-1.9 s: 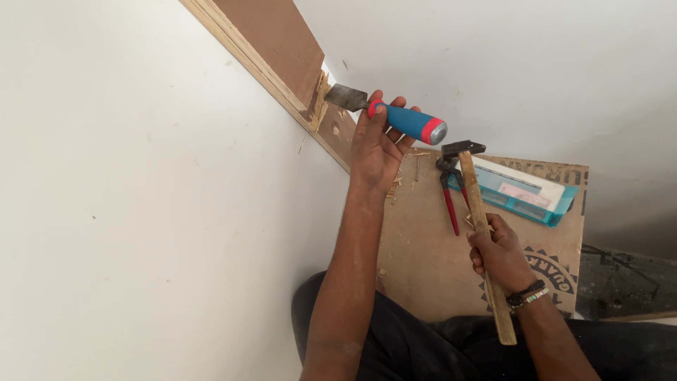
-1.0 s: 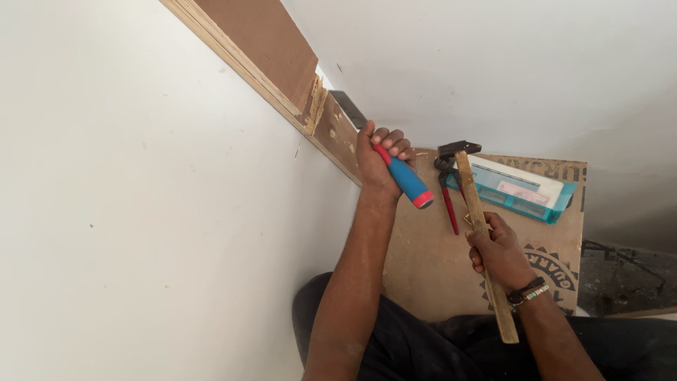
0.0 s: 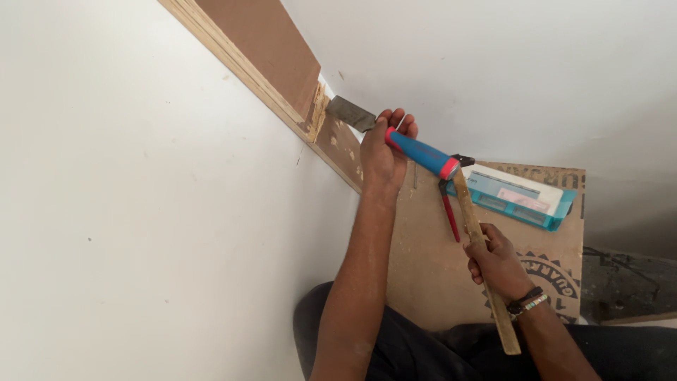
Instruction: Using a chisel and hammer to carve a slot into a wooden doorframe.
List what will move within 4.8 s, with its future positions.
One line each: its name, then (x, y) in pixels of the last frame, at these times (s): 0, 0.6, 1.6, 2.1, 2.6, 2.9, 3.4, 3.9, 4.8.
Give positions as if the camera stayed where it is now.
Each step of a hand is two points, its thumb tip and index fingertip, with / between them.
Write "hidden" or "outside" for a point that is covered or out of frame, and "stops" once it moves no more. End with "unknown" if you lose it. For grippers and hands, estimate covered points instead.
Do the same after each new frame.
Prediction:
chisel with blue and red handle: (394, 138) (399, 129) (399, 128) (403, 129) (413, 114) (412, 111) (410, 106) (412, 108) (414, 102)
hammer with wooden handle: (479, 242) (477, 245) (466, 252) (472, 258) (477, 251) (474, 246) (475, 245) (477, 247) (478, 250)
left hand: (378, 119)/(389, 114) (391, 115)/(394, 105) (385, 116)/(393, 100) (391, 115)/(396, 101) (400, 102)/(408, 88) (397, 98)/(405, 87) (396, 93)/(406, 74) (398, 95)/(408, 77) (390, 86)/(408, 74)
right hand: (467, 244)/(465, 232) (465, 244)/(465, 228) (455, 251)/(457, 234) (456, 253)/(454, 242) (463, 253)/(466, 245) (461, 244)/(463, 240) (463, 239)/(463, 243) (466, 235)/(467, 239) (463, 236)/(462, 245)

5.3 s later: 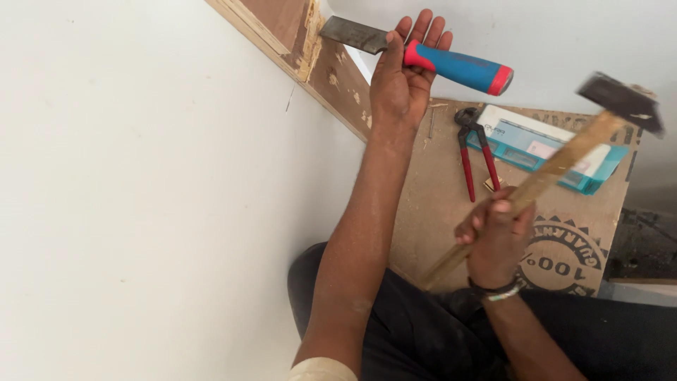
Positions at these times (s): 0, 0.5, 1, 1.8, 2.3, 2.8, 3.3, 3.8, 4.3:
chisel with blue and red handle: (417, 55) (415, 50) (415, 47) (407, 56) (397, 44) (400, 47) (402, 50) (403, 55) (402, 60)
hammer with wooden handle: (533, 187) (535, 182) (502, 191) (584, 147) (523, 48) (520, 152) (481, 172) (501, 168) (537, 152)
left hand: (390, 34)/(410, 21) (386, 31)/(405, 21) (382, 30)/(399, 18) (386, 36)/(404, 26) (385, 35)/(413, 31) (402, 31)/(419, 44) (406, 33)/(419, 43) (409, 40)/(420, 49) (412, 48)/(420, 53)
right hand: (502, 199)/(496, 197) (489, 211)/(489, 205) (496, 196)/(478, 202) (546, 150)/(554, 153) (471, 67)/(489, 58) (495, 159)/(482, 157) (474, 173)/(453, 176) (479, 173)/(462, 179) (503, 156)/(500, 156)

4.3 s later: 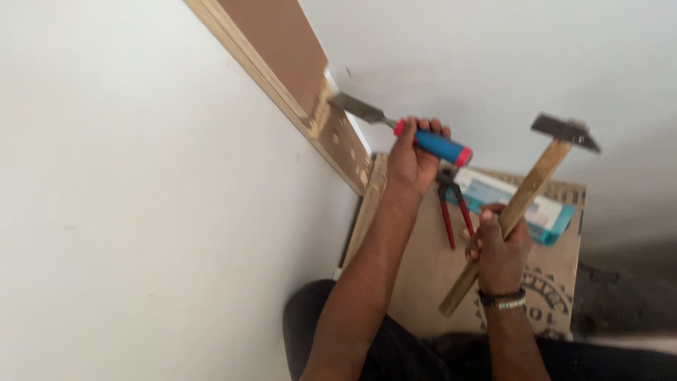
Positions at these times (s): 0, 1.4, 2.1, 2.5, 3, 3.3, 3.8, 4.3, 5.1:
chisel with blue and red handle: (401, 128) (398, 126) (410, 113) (408, 117) (403, 119) (401, 119) (404, 117) (399, 126) (404, 127)
hammer with wooden handle: (515, 210) (501, 141) (522, 191) (480, 221) (472, 231) (459, 232) (490, 229) (537, 248) (549, 241)
left hand: (409, 119)/(415, 124) (404, 117)/(410, 117) (465, 140)/(466, 117) (446, 140)/(443, 128) (446, 141)/(439, 128) (443, 141)/(439, 126) (446, 139)/(441, 124) (429, 157)/(426, 147) (443, 163)/(433, 146)
right hand: (487, 211)/(485, 211) (462, 155)/(473, 145) (500, 191)/(500, 181) (478, 216)/(467, 204) (484, 217)/(462, 214) (505, 222)/(489, 217) (484, 210)/(471, 210) (532, 225)/(521, 224) (544, 224)/(534, 221)

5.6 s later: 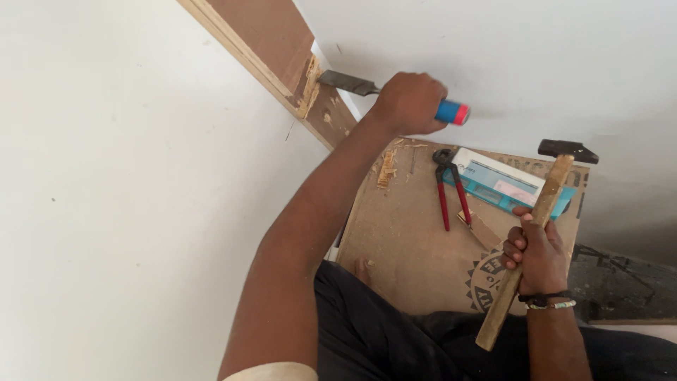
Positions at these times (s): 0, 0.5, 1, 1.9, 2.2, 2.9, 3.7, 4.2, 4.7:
chisel with blue and red handle: (394, 95) (393, 97) (416, 192) (433, 175) (403, 108) (392, 56) (386, 54) (390, 49) (391, 55)
hammer with wooden handle: (532, 233) (525, 237) (520, 232) (516, 228) (515, 233) (552, 194) (553, 142) (606, 224) (602, 222)
left hand: (438, 121)/(430, 109) (435, 114)/(432, 104) (450, 212)/(446, 191) (459, 197)/(472, 184) (438, 142)/(444, 124) (444, 56)/(431, 39) (439, 50)/(422, 36) stops
right hand: (527, 216)/(517, 212) (520, 219)/(509, 215) (512, 216)/(504, 212) (500, 220)/(495, 216) (504, 221)/(497, 217) (519, 195)/(513, 184) (530, 170)/(497, 173) (479, 163)/(472, 168) (475, 170)/(470, 174)

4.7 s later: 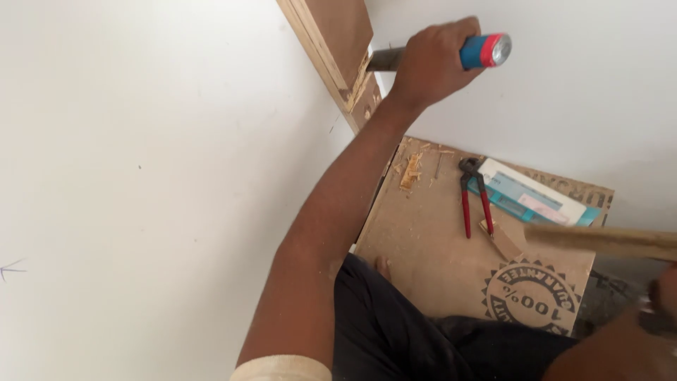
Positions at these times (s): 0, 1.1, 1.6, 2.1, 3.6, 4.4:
chisel with blue and red handle: (436, 56) (430, 40) (441, 44) (389, 109) (413, 54) (503, 136)
hammer with wooden handle: (640, 243) (640, 197) (619, 204) (570, 232) (556, 280) (556, 281)
left hand: (486, 56)/(473, 40) (484, 44)/(463, 30) (496, 47)/(476, 30) (407, 104)/(398, 115) (465, 79)/(468, 64) (576, 176)/(586, 154)
right hand: (509, 180)/(501, 184) (496, 158)/(517, 170) (509, 146)/(509, 168) (555, 224)/(543, 244) (539, 257)/(531, 274) (539, 259)/(530, 274)

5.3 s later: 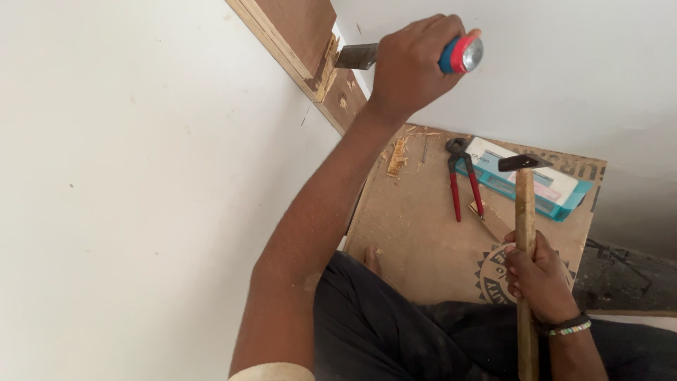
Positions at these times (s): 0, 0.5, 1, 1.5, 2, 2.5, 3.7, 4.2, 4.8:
chisel with blue and red handle: (405, 56) (409, 56) (421, 68) (414, 52) (410, 54) (409, 58) (361, 18) outside (423, 89)
hammer with wooden handle: (526, 256) (525, 247) (514, 238) (524, 169) outside (666, 261) (633, 215) (676, 222) (629, 231)
left hand: (481, 46)/(460, 44) (483, 54)/(464, 46) (491, 59)/(456, 69) (480, 30)/(442, 48) (470, 35)/(441, 48) (467, 47)/(442, 51) outside outside (461, 100)/(467, 95)
right hand: (508, 247)/(505, 244) (510, 247)/(505, 233) (502, 228)/(489, 215) (505, 190)/(495, 170) (659, 205)/(633, 174) (642, 227)/(591, 218) (610, 217)/(584, 227) (652, 224)/(622, 232) (617, 224)/(590, 225)

